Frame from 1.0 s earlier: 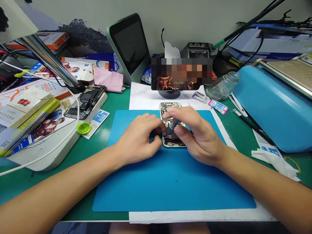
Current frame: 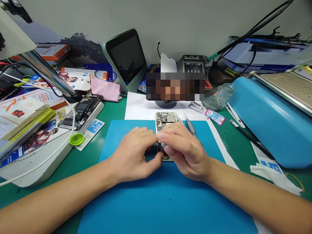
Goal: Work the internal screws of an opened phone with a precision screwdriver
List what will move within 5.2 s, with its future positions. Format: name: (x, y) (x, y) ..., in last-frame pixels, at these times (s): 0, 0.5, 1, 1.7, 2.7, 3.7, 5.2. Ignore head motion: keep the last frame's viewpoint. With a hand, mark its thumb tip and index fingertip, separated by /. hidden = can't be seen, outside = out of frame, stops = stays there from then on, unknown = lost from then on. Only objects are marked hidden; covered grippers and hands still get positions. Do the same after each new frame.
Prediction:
dark gray precision screwdriver: (162, 145) (164, 144) (163, 147) (163, 143) (162, 149) (162, 146) (169, 137)
left hand: (160, 151)/(158, 152) (170, 158)/(163, 136) (171, 161)/(160, 127) (169, 161)/(161, 129) stops
right hand: (168, 148)/(154, 137) (166, 147)/(158, 134) (167, 150)/(157, 143) (171, 144)/(158, 134) (168, 152)/(158, 147) (165, 152)/(156, 140) (169, 144)/(166, 122)

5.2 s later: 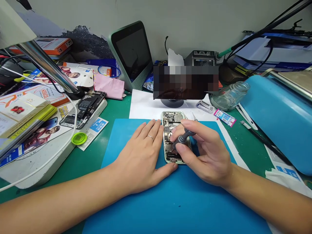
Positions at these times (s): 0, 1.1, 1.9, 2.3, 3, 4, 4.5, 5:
right hand: (179, 147)/(181, 124) (181, 147)/(184, 122) (178, 147)/(180, 127) (186, 146)/(183, 125) (189, 146)/(181, 134) (184, 149)/(180, 136) (182, 149)/(179, 136) (184, 149)/(177, 137)

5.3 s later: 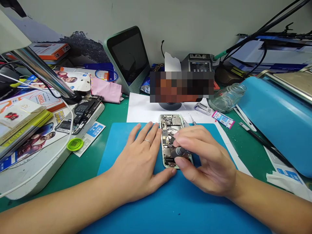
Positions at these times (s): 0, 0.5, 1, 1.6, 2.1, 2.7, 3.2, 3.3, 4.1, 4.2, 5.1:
dark gray precision screwdriver: (178, 151) (178, 150) (178, 150) (179, 149) (187, 138) (184, 139) (183, 139) (183, 139) (184, 140) stops
left hand: (175, 168)/(163, 131) (176, 168)/(164, 132) (175, 168)/(164, 132) (176, 170)/(165, 131) (120, 121)/(138, 104) (124, 119)/(135, 103) (134, 120)/(144, 106) (133, 121)/(144, 106) (166, 164)/(170, 162) (166, 164)/(168, 163) (166, 166)/(164, 173)
right hand: (179, 156)/(175, 144) (183, 155)/(175, 142) (178, 154)/(173, 142) (179, 155)/(180, 137) (182, 144)/(199, 120) (180, 146)/(194, 120) (180, 145)/(191, 121) (179, 145)/(191, 121) (179, 147)/(191, 122) stops

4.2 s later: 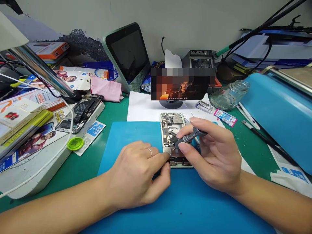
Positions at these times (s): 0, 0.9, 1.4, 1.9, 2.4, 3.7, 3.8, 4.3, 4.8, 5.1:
dark gray precision screwdriver: (187, 138) (188, 139) (187, 140) (188, 136) (188, 137) (179, 139) (179, 138) (176, 133) (176, 136) (176, 131)
left hand: (168, 163)/(170, 162) (167, 165)/(166, 172) (168, 165)/(167, 172) (169, 168)/(166, 175) (172, 170)/(174, 156) (173, 170)/(171, 159) (173, 172)/(172, 159) (173, 175)/(169, 160) (172, 176)/(167, 165) (174, 176)/(173, 152)
right hand: (182, 146)/(194, 120) (184, 146)/(194, 119) (184, 146)/(192, 120) (185, 142)/(196, 117) (183, 143)/(193, 117) (178, 147)/(184, 127) (177, 143)/(182, 118) (173, 141)/(174, 120) (173, 144)/(176, 123) (175, 138)/(179, 113)

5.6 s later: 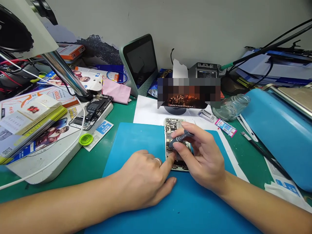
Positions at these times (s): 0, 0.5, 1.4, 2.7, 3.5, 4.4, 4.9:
dark gray precision screwdriver: (178, 138) (177, 140) (176, 139) (177, 138) (182, 137) (189, 140) (192, 142)
left hand: (174, 178)/(173, 156) (174, 178)/(170, 162) (173, 178)/(168, 166) (173, 177)/(171, 162) (174, 177)/(174, 157) (169, 153)/(171, 146) (168, 154)/(172, 151)
right hand: (177, 145)/(184, 125) (177, 147)/(180, 125) (175, 146)/(179, 122) (177, 147)/(184, 120) (178, 146)/(189, 121) (183, 146)/(201, 122) (185, 149)/(208, 125)

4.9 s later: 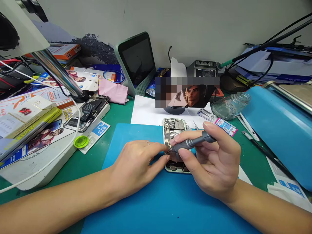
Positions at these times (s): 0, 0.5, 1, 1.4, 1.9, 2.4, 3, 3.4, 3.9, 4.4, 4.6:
dark gray precision screwdriver: (190, 143) (192, 141) (191, 141) (185, 147) (180, 150) (179, 150) (178, 152) (175, 157) (176, 153) (177, 152) (178, 153)
left hand: (167, 155)/(171, 152) (159, 147)/(160, 146) (155, 145)/(154, 142) (158, 160)/(160, 161) (158, 163)/(168, 155) (156, 159)/(168, 158) (156, 159)/(166, 159) (156, 160)/(161, 163) (156, 159)/(164, 161) stops
right hand: (184, 150)/(207, 125) (185, 148)/(210, 121) (182, 149)/(207, 121) (180, 155)/(195, 130) (177, 157)/(185, 133) (176, 158)/(181, 136) (177, 159)/(183, 140) (176, 160)/(176, 148) (178, 155)/(180, 141) (178, 158)/(183, 141) (181, 158)/(184, 136)

